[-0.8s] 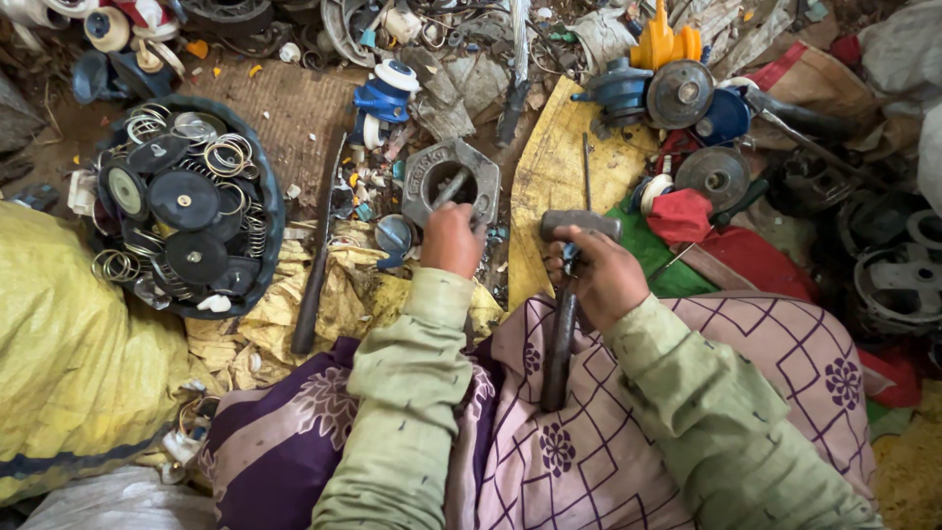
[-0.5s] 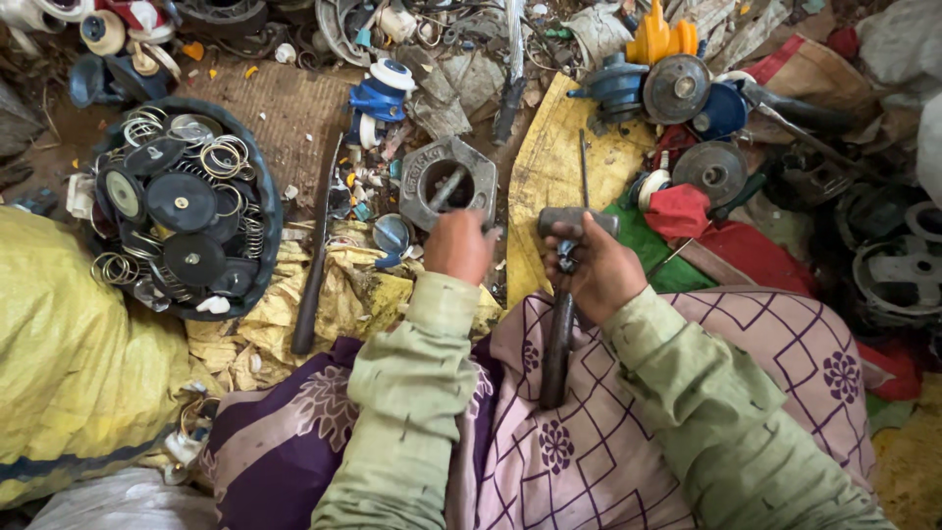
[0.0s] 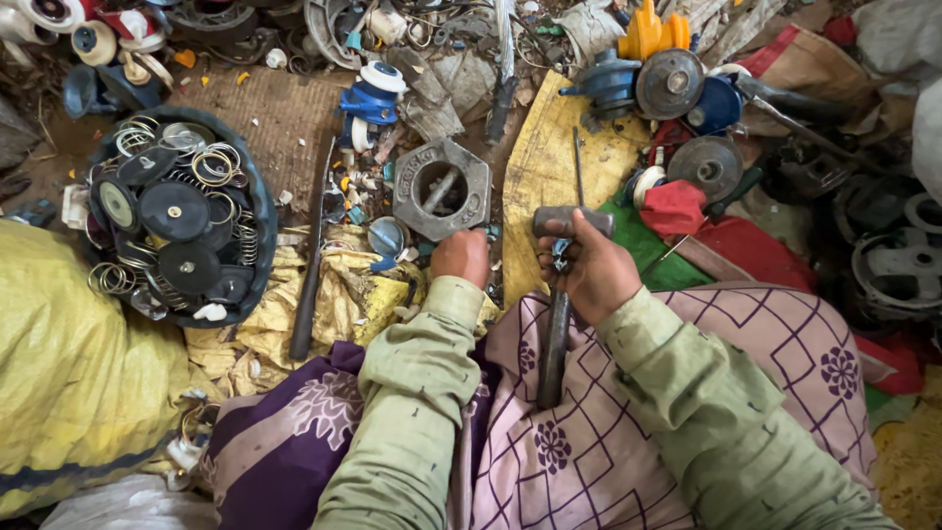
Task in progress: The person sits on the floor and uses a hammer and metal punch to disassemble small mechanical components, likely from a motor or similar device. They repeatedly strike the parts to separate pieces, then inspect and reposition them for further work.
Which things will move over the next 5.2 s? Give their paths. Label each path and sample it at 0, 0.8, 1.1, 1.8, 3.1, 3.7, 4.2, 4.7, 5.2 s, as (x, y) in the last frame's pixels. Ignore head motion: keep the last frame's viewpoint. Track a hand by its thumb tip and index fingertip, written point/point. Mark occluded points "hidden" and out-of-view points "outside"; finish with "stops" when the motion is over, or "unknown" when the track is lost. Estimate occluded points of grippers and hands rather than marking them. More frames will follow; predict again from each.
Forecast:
bunch of small blue-grey metal fragments: (561, 252) (559, 250) (559, 252) (590, 235) (565, 251) (560, 254) (561, 254) (564, 248) (545, 250)
left hand: (474, 242)/(475, 248) (465, 252)/(464, 252) (468, 251)/(464, 255) (533, 252)/(537, 248) (465, 247)/(466, 254) (490, 264)/(494, 263) (493, 259)/(491, 269) (495, 270)/(500, 269) (533, 257)/(521, 246)
right hand: (583, 215)/(552, 229) (585, 214)/(550, 227) (582, 215)/(549, 229) (618, 202)/(585, 210) (590, 211)/(555, 225) (583, 213)/(549, 228) (583, 214)/(548, 229) (584, 207)/(548, 223) (570, 204)/(540, 215)

